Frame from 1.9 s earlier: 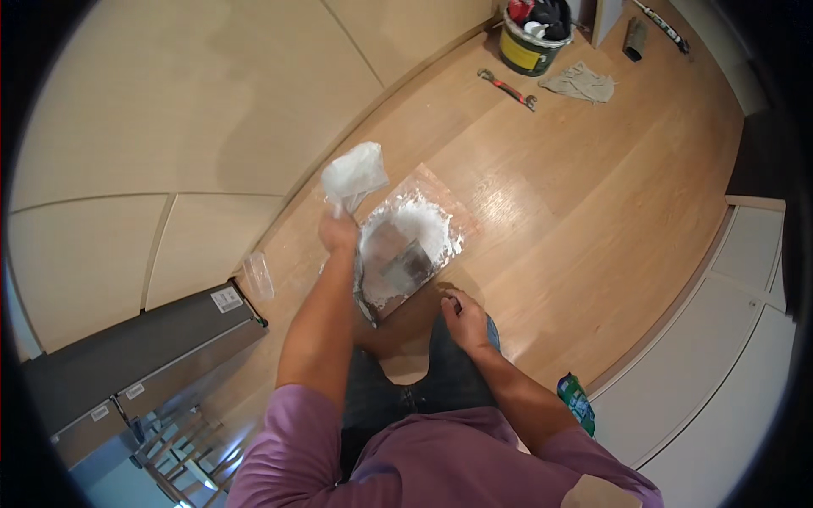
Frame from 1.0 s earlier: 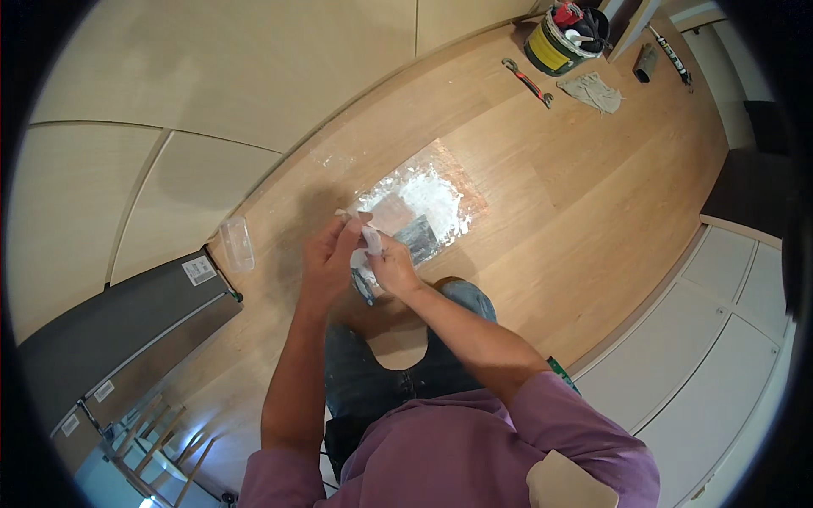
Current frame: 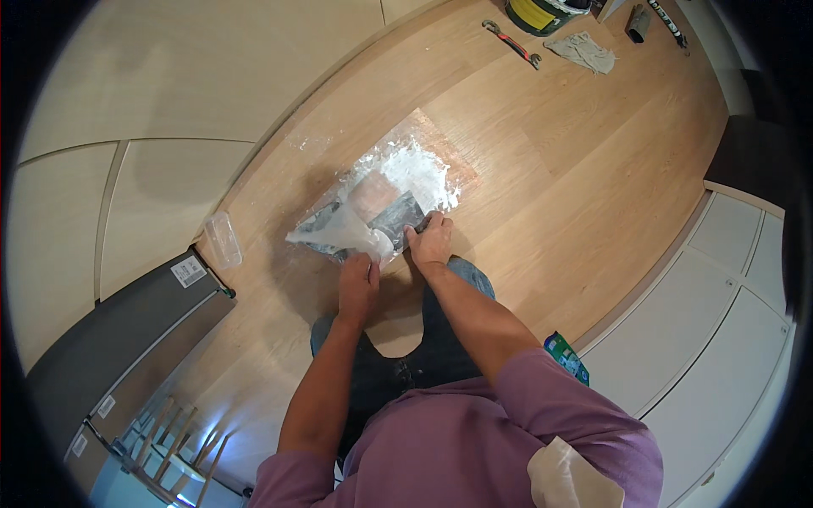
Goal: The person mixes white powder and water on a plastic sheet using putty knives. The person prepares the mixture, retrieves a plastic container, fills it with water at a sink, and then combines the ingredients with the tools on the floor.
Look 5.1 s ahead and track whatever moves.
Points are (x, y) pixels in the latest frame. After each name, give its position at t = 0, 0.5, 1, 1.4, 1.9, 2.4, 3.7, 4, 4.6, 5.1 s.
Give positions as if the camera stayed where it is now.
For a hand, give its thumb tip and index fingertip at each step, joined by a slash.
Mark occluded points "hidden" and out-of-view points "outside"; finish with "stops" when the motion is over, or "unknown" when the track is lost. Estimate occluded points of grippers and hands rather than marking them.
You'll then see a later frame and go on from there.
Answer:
translucent plastic powder bag: (343, 232) (343, 236) (365, 207) (387, 208) (380, 214) (371, 206) (389, 196) (386, 200) (387, 189) (389, 199)
rectangular metal scraper blade: (398, 220) (415, 204) (445, 173) stops
left hand: (375, 264)/(369, 265) (382, 247)/(375, 256) (397, 214)/(400, 225) (387, 205)/(386, 219) (360, 203)/(360, 215) (402, 223)/(391, 223) (408, 243)/(406, 236) (402, 242)/(412, 243) (410, 230)/(418, 230) (395, 238)/(399, 240)
right hand: (407, 229)/(430, 218) (437, 207)/(445, 212) (447, 199)/(443, 190) (433, 198)/(426, 196) (418, 204)/(418, 204) (422, 205)/(426, 205) (419, 239)/(419, 233) (413, 239)/(409, 243) (426, 203)/(426, 216) (417, 208)/(423, 223)

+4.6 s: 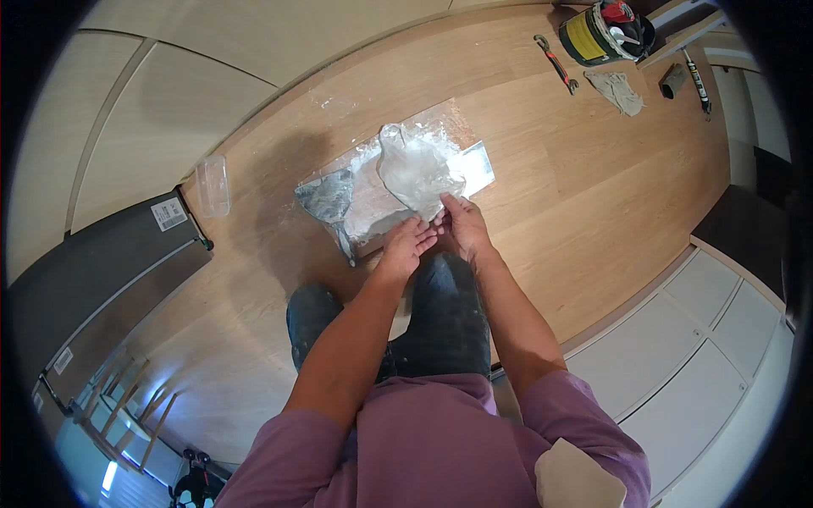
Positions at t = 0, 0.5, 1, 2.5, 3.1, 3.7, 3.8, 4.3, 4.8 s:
translucent plastic powder bag: (417, 170) (415, 180) (410, 176) (394, 184) (390, 184) (390, 177) (389, 175) (381, 181) (380, 183)
left hand: (416, 215)/(423, 217) (401, 220)/(405, 223) (419, 216)/(414, 214) (363, 204)/(361, 198) (377, 201)/(376, 198) (363, 182)/(370, 184) (358, 179)/(366, 180) (365, 179)/(368, 175) (370, 206)/(367, 207)
right hand: (443, 192)/(440, 206) (434, 195)/(435, 212) (433, 191)/(435, 206) (411, 219)/(407, 224) (415, 202)/(413, 211) (404, 201)/(396, 212) (399, 198)/(387, 209) (388, 197)/(384, 203) (383, 194)/(368, 190)

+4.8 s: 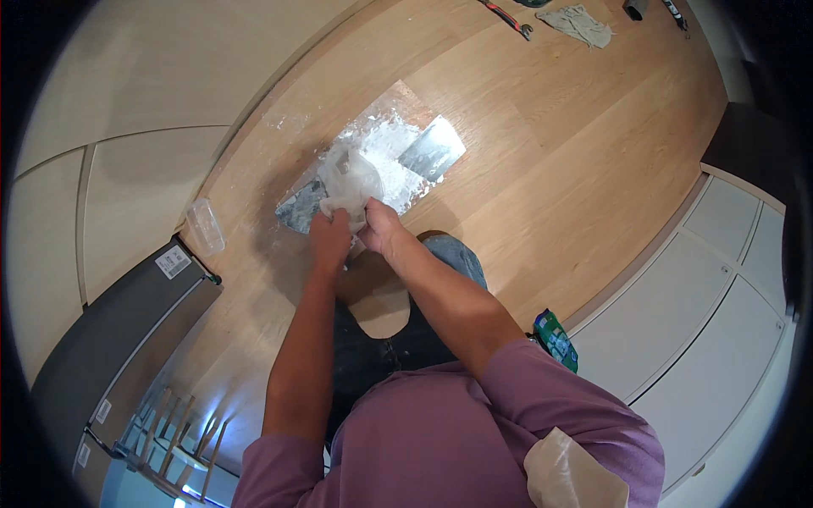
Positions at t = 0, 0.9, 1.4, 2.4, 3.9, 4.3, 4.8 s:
translucent plastic powder bag: (351, 184) (344, 198) (341, 199) (340, 193) (350, 201) (340, 196) (394, 267)
left hand: (344, 210)/(344, 210) (326, 196)/(331, 190) (322, 201)/(324, 199) (317, 213)/(316, 207) (339, 175)/(338, 174) (327, 169)/(331, 168) (382, 261)/(394, 233)
right hand: (357, 193)/(342, 194) (368, 206)/(366, 213) (361, 194)/(361, 206) (364, 187)/(369, 189) (340, 194)/(334, 188) (340, 180)/(342, 166) (389, 227)/(383, 208)

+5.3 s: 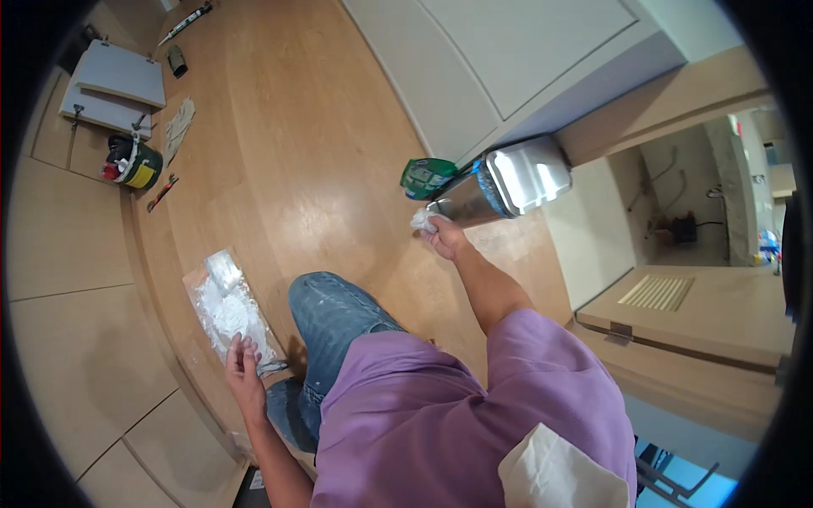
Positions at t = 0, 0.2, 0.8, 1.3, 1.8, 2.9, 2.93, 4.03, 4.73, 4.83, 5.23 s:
translucent plastic powder bag: (423, 221) (424, 218) (420, 221) (541, 175) (543, 180) hidden hidden hidden hidden hidden hidden
rectangular metal scraper blade: (224, 271) (224, 271) (224, 271) (224, 271) (224, 271) (224, 271) (224, 271) (224, 271) (236, 263) (232, 256) (229, 259)
wide putty knife with handle: (268, 366) (268, 366) (268, 366) (268, 366) (268, 366) (268, 366) (268, 366) (256, 361) (250, 356) stops
clear plastic container: (238, 443) hidden hidden hidden hidden (268, 435) (269, 436) (251, 414) (239, 402) (237, 395) (233, 395)
left hand: (245, 350)/(239, 335) (240, 373)/(234, 363) (249, 357)/(244, 346) (236, 366)/(229, 352) (234, 389)/(227, 375) (273, 445)/(280, 440) (275, 445)/(281, 440) (255, 434)/(255, 433) (235, 421)/(237, 423) (231, 418)/(233, 420) (229, 416)/(230, 418)
right hand: (429, 217)/(423, 212) (429, 215)/(425, 212) (422, 217)/(417, 214) (538, 175)/(545, 159) (517, 223)/(508, 201) (273, 363)/(272, 350) (274, 363)/(273, 350) (270, 333)/(270, 319) (245, 249)/(247, 234) (238, 244)/(240, 233) (228, 240)/(230, 238)

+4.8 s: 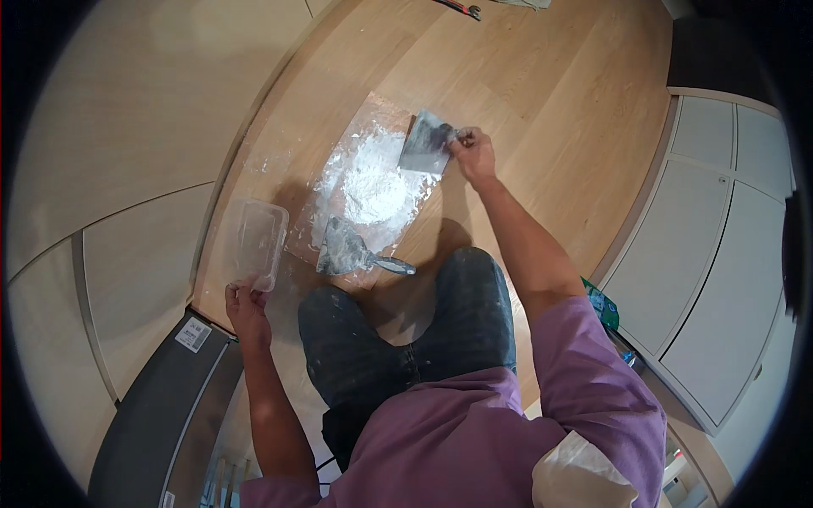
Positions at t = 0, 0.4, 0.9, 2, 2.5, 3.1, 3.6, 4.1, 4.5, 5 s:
rectangular metal scraper blade: (427, 144) (433, 149) (400, 180) (422, 140) stops
wide putty knife with handle: (353, 251) (353, 251) (353, 251) (343, 255) (392, 199) (374, 233) (355, 213) (371, 223) (369, 213) (373, 210)
clear plastic container: (257, 245) (252, 241) (249, 244) (265, 231) (261, 231) (262, 238) (265, 235) (272, 236) (275, 235) (286, 230)
left hand: (245, 283)/(244, 286) (243, 278)/(241, 281) (239, 280)/(239, 283) (248, 272)/(248, 272) (246, 272)/(248, 272) (247, 282)/(247, 280) (251, 277)/(252, 279) (256, 273)/(255, 275) (260, 272)/(259, 275) (268, 263)/(268, 265)
right hand: (443, 142)/(452, 135) (452, 136)/(450, 134) (409, 162)/(409, 154) (375, 277)/(381, 261) (422, 236)/(425, 215) (424, 240)/(415, 223) (418, 211)/(407, 195) (414, 241)/(407, 221) (416, 216)/(405, 200) (432, 217)/(422, 201)

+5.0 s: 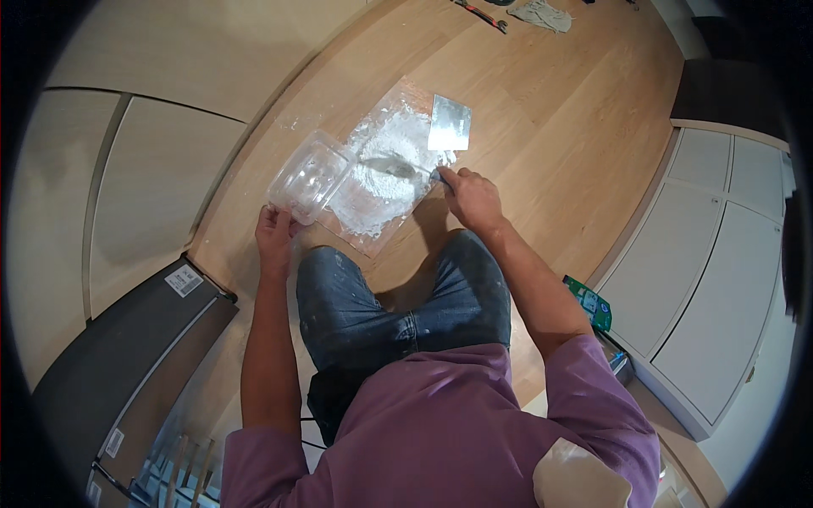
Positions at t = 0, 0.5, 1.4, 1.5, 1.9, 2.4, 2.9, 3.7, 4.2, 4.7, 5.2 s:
wide putty knife with handle: (401, 168) (395, 196) (458, 184) (461, 184) (461, 183) (442, 192) (371, 229) (471, 303) (567, 374) hidden hidden
clear plastic container: (311, 178) (319, 176) (346, 177) (351, 177) (358, 176) (356, 168) (310, 176) (358, 74) (720, 330) outside (647, 494)
left hand: (287, 206)/(286, 209) (297, 202)/(297, 206) (323, 195)/(318, 197) (328, 196)/(322, 197) (337, 197)/(330, 196) (338, 197)/(333, 196) (284, 211)/(285, 211) (306, 77)/(304, 46) (763, 338)/(755, 280) (679, 500)/(680, 482) (667, 487)/(665, 480)
right hand: (452, 190)/(444, 174) (442, 222)/(438, 204) (472, 229)/(476, 211) (473, 229)/(476, 212) (473, 229)/(476, 212) (460, 235)/(460, 225) (397, 243)/(397, 229) (452, 300)/(483, 249) (554, 401)/(566, 372) (538, 478)/(533, 473) (592, 506)/(585, 501)

